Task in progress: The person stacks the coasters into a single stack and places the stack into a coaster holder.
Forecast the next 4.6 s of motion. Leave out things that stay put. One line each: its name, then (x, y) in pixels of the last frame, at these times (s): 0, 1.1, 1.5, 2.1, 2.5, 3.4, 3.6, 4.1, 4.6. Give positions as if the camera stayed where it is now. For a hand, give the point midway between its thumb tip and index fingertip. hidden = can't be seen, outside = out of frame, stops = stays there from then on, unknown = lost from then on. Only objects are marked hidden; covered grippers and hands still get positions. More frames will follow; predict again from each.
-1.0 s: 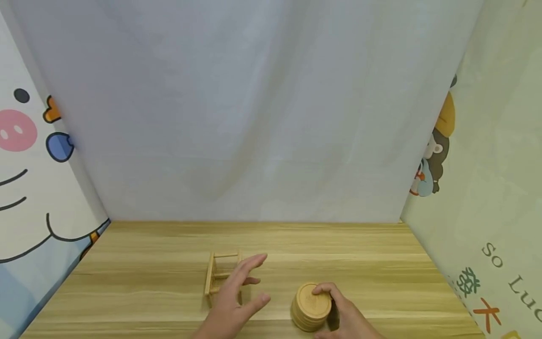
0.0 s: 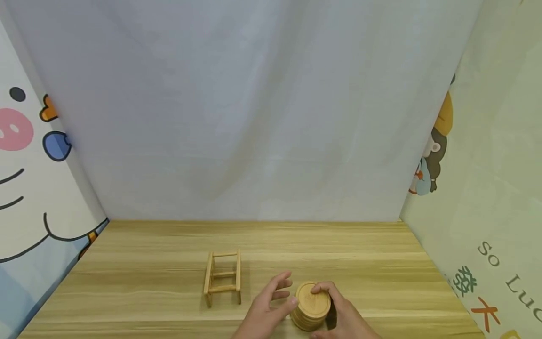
stack of round wooden coasters: (311, 306) (311, 306) (311, 306) (311, 305) (311, 306) (307, 304) (306, 304) (303, 303) (300, 300)
left hand: (290, 276) (287, 276) (288, 278) (290, 280) (296, 285) (294, 281) (292, 279) (289, 281) (285, 278)
right hand: (303, 302) (301, 300) (301, 301) (301, 301) (300, 301) (296, 300) (295, 301) (294, 299) (295, 290)

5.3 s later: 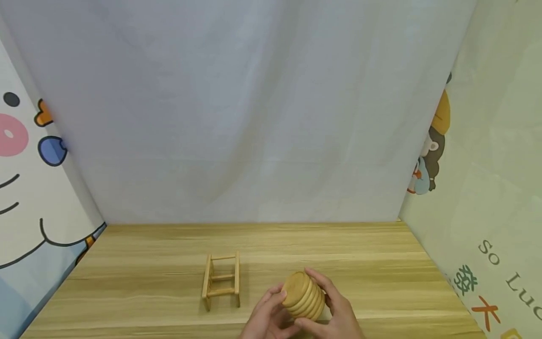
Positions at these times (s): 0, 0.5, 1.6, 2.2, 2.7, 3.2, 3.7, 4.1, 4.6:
stack of round wooden coasters: (303, 297) (308, 299) (314, 299) (310, 299) (296, 294) (282, 286) (267, 277) (253, 270) (238, 269)
left hand: (286, 279) (290, 285) (296, 285) (292, 285) (280, 281) (263, 274) (252, 265) (239, 257) (225, 257)
right hand: (295, 284) (296, 284) (299, 285) (295, 285) (280, 282) (267, 276) (254, 268) (239, 261) (224, 261)

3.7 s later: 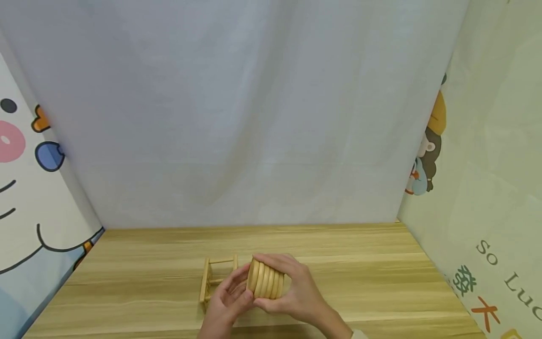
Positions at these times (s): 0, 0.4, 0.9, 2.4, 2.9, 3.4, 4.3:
stack of round wooden coasters: (265, 280) (251, 273) (236, 272) (217, 273) (220, 272) (218, 275) (219, 281)
left hand: (250, 268) (237, 260) (223, 260) (205, 261) (208, 260) (205, 259) (209, 261)
right hand: (252, 271) (237, 264) (222, 265) (204, 265) (208, 264) (206, 268) (209, 271)

